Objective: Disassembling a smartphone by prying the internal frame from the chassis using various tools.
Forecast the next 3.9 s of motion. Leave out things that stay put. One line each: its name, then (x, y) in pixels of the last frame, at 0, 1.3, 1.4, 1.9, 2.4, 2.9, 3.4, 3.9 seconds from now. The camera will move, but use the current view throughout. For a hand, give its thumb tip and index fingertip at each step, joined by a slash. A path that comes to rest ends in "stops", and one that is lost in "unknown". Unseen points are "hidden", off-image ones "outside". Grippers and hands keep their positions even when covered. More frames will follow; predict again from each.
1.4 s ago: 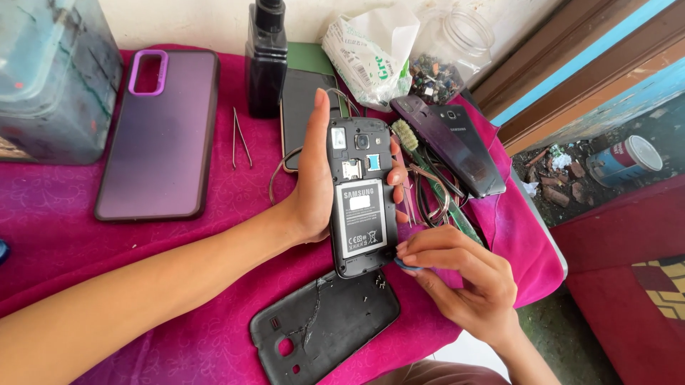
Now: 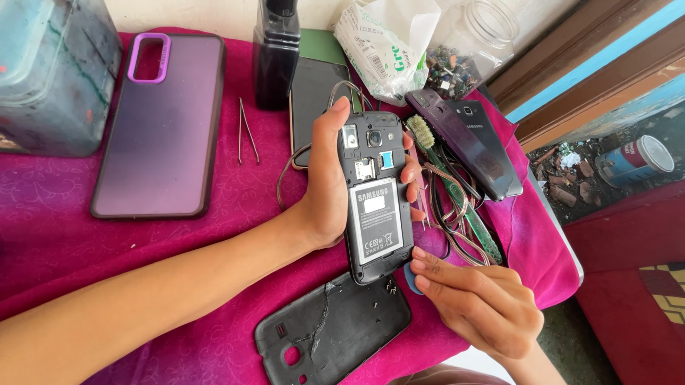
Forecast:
blue plastic pry pick: (413, 278) (431, 266) (442, 269) (427, 282) (419, 282) (416, 282) (439, 254) (416, 251)
left hand: (343, 98)/(410, 151) (327, 102)/(402, 132) (327, 104)/(401, 133) (336, 107)/(410, 140) (339, 109)/(405, 144) (344, 115)/(407, 151) (347, 121)/(406, 154) (350, 123)/(404, 152)
right hand: (423, 287)/(420, 280) (429, 293)/(444, 248) (441, 280)/(453, 251) (434, 295)/(440, 285) (427, 299)/(427, 286) (421, 296)/(428, 290) (448, 260)/(460, 256) (385, 292)/(411, 265)

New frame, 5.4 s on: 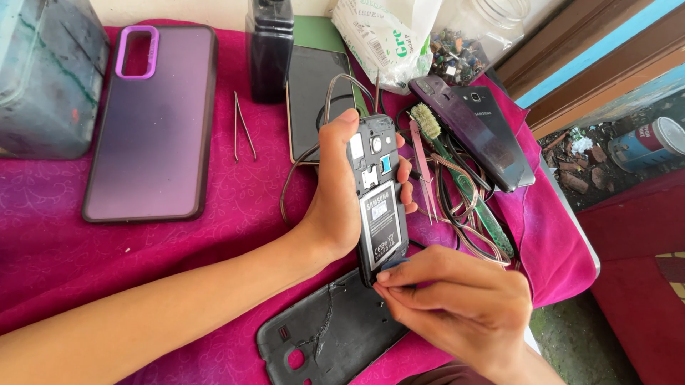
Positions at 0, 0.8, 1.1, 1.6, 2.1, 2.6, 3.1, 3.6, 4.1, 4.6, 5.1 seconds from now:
black Samsung smartphone body: (377, 200) (370, 194) (369, 193) (372, 198) (370, 198) (364, 194) (365, 192) (371, 187) (360, 186) (361, 191) (366, 190)
blue plastic pry pick: (394, 264) (413, 279) (418, 281) (436, 264) (424, 262) (418, 268) (436, 261) (421, 204) (406, 149) stops
pink tweezers: (422, 168) (422, 168) (422, 168) (422, 168) (422, 168) (422, 168) (422, 168) (422, 168) (422, 168) (464, 154) (544, 171)
black inner phone frame: (376, 186) (367, 180) (365, 178) (368, 182) (366, 183) (360, 180) stops
Samsung phone battery: (381, 225) (379, 219) (379, 216) (382, 221) (380, 221) (376, 217) stops
left hand: (347, 115)/(402, 146) (327, 116)/(386, 139) (322, 117)/(381, 136) (325, 121)/(383, 141) (322, 123)/(380, 138) (316, 127)/(372, 136) (312, 129)/(373, 134) (314, 111)/(401, 125) (300, 115)/(378, 125) (300, 118)/(380, 131) (305, 115)/(383, 133)
right hand: (381, 297)/(401, 308) (379, 311)/(400, 307) (384, 309)/(399, 303) (399, 282)/(424, 296) (398, 291)/(419, 293) (390, 296)/(410, 298) (404, 278)/(430, 290) (435, 171)/(428, 152) (423, 202)/(442, 197) (468, 178)/(467, 189) (498, 204)/(504, 198)

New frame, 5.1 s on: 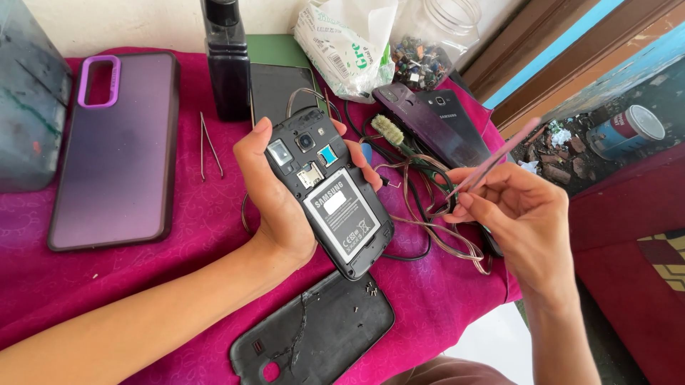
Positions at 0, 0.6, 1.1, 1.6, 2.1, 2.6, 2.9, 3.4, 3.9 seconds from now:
black Samsung smartphone body: (329, 192) (336, 196) (340, 199) (340, 199) (341, 202) (348, 211) stops
pink tweezers: (490, 163) (500, 297) (480, 311) (472, 309) (469, 311) (478, 305) (476, 306) (467, 318) (456, 323)
black inner phone frame: (322, 179) (329, 181) (334, 183) (334, 184) (337, 187) (344, 194) stops
Samsung phone battery: (342, 215) (347, 219) (349, 222) (349, 221) (351, 224) (355, 233) (355, 236) (352, 228) (355, 230)
left hand: (263, 126)/(341, 138) (275, 120)/(356, 138) (283, 120)/(362, 141) (284, 119)/(362, 141) (289, 122)/(368, 145) (301, 128)/(376, 153) (309, 130)/(380, 156) (297, 128)/(366, 150) (300, 130)/(368, 152)
right hand: (460, 197)/(465, 191) (439, 266)/(469, 292) (421, 293)/(465, 289) (419, 290)/(421, 281) (416, 293)/(419, 285) (420, 283)/(426, 284) (414, 286)/(422, 285) (410, 306)/(416, 298) (388, 300)/(401, 304)

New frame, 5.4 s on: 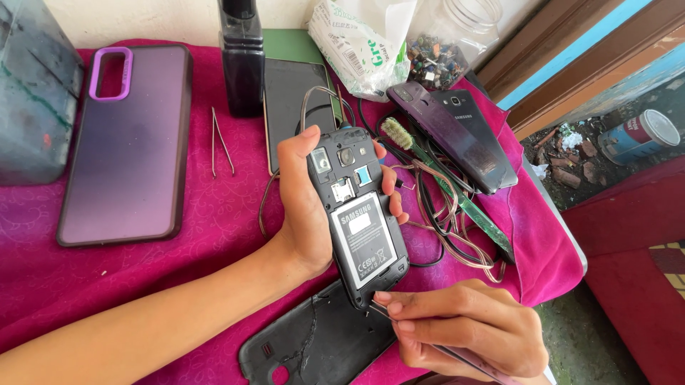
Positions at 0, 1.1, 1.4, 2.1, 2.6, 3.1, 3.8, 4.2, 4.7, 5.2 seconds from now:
black Samsung smartphone body: (356, 216) (369, 228) (365, 227) (370, 228) (387, 208) (380, 224) stops
pink tweezers: (449, 349) (528, 260) (527, 286) (462, 307) (481, 314) (596, 307) (477, 302) (447, 298) (446, 294) (437, 280)
black inner phone frame: (352, 200) (370, 211) (363, 207) (370, 213) (387, 197) (381, 216) stops
Samsung phone battery: (364, 238) (368, 254) (367, 250) (367, 256) (384, 236) (372, 254) (375, 257) (376, 256) stops
left hand: (313, 133)/(382, 158) (330, 114)/(423, 174) (328, 117)/(412, 164) (338, 122)/(420, 169) (328, 111)/(450, 147) (334, 117)/(444, 203) (341, 124)/(437, 202) (342, 126)/(434, 202) stops
right hand: (389, 329)/(400, 335) (500, 230)/(476, 235) (576, 257)/(486, 248) (382, 316)/(420, 247) (397, 290)/(439, 243) (606, 325)/(528, 266) (427, 257)/(451, 262) (416, 256)/(432, 261) (414, 251)/(429, 258) (414, 252)/(435, 272)

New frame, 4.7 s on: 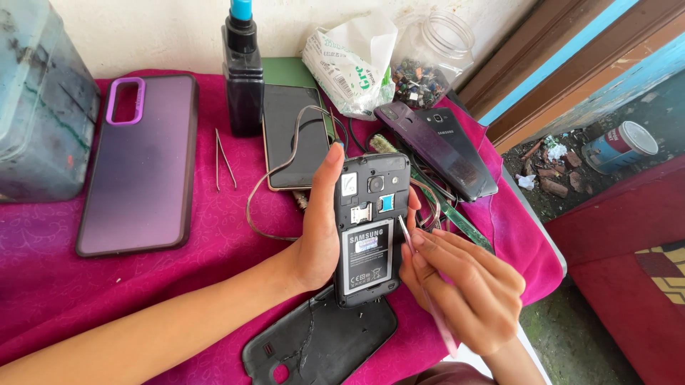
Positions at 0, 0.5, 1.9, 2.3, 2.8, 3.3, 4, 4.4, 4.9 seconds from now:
black Samsung smartphone body: (370, 229) (372, 229) (382, 244) (382, 250) (381, 246) (375, 241) (372, 233) (369, 227) (365, 227)
pink tweezers: (428, 289) (421, 278) (514, 273) (557, 259) (525, 253) (486, 223) (484, 213) (448, 189) (431, 172)
black inner phone frame: (370, 220) (372, 220) (382, 246) (382, 253) (381, 248) (375, 243) (373, 235) (369, 229) (366, 227)
Samsung phone battery: (368, 256) (370, 255) (368, 274) (368, 278) (367, 274) (366, 270) (361, 261) (359, 257) (358, 255)
left hand: (335, 144)/(413, 207) (333, 145)/(415, 206) (368, 176)/(433, 225) (377, 194)/(436, 230) (374, 192)/(433, 226) (354, 169)/(425, 203) (354, 161)/(416, 196) (349, 151)/(413, 198) (346, 149)/(412, 198)
right hand: (399, 251)/(412, 258) (400, 253)/(419, 271) (437, 241)/(485, 263) (543, 227)/(501, 210) (483, 188)/(441, 206) (465, 169)/(433, 191) (459, 181)/(423, 186) (368, 226)/(417, 172) (368, 226)/(418, 176)

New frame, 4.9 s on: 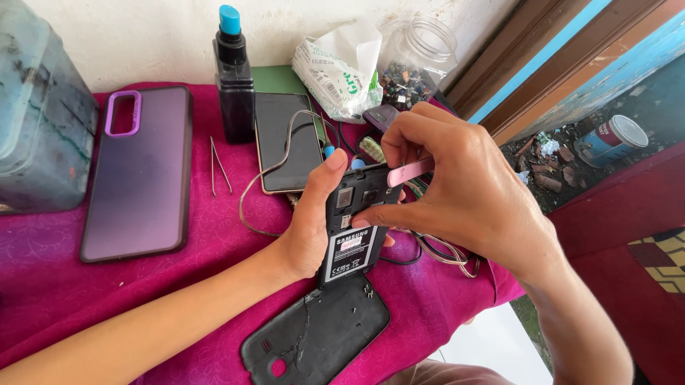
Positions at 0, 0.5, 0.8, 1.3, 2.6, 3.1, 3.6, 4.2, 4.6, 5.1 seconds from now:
black Samsung smartphone body: (356, 225) (355, 226) (354, 222) (352, 224) (339, 210) (337, 208) (332, 201) (330, 198) (328, 194) (327, 191)
pink tweezers: (415, 170) (392, 165) (397, 164) (398, 167) (469, 88) (558, 128) (492, 234) (437, 238) (395, 334) (379, 331)
black inner phone frame: (356, 225) (355, 224) (354, 220) (356, 226) (396, 158) (462, 166) (429, 178) (397, 179) stops
Samsung phone battery: (350, 251) (347, 250) (346, 248) (349, 258) (345, 317) (345, 317) (345, 317) (345, 317) (345, 317) (338, 313)
left hand: (335, 152)/(400, 196) (333, 150)/(395, 188) (333, 149)/(389, 187) (318, 133)/(393, 195) (285, 118)/(378, 164) (286, 118)/(376, 162) (275, 113)/(369, 155) (272, 113)/(366, 151) (266, 112)/(358, 145) (256, 113)/(353, 141)
right hand: (358, 224)/(403, 174) (357, 217)/(405, 169) (354, 209)/(389, 167) (362, 213)/(387, 170) (426, 121)/(426, 94) (515, 147)/(515, 141) (472, 222)/(467, 211) (432, 235)/(416, 220) (370, 365)/(356, 296) (348, 352)/(332, 291)

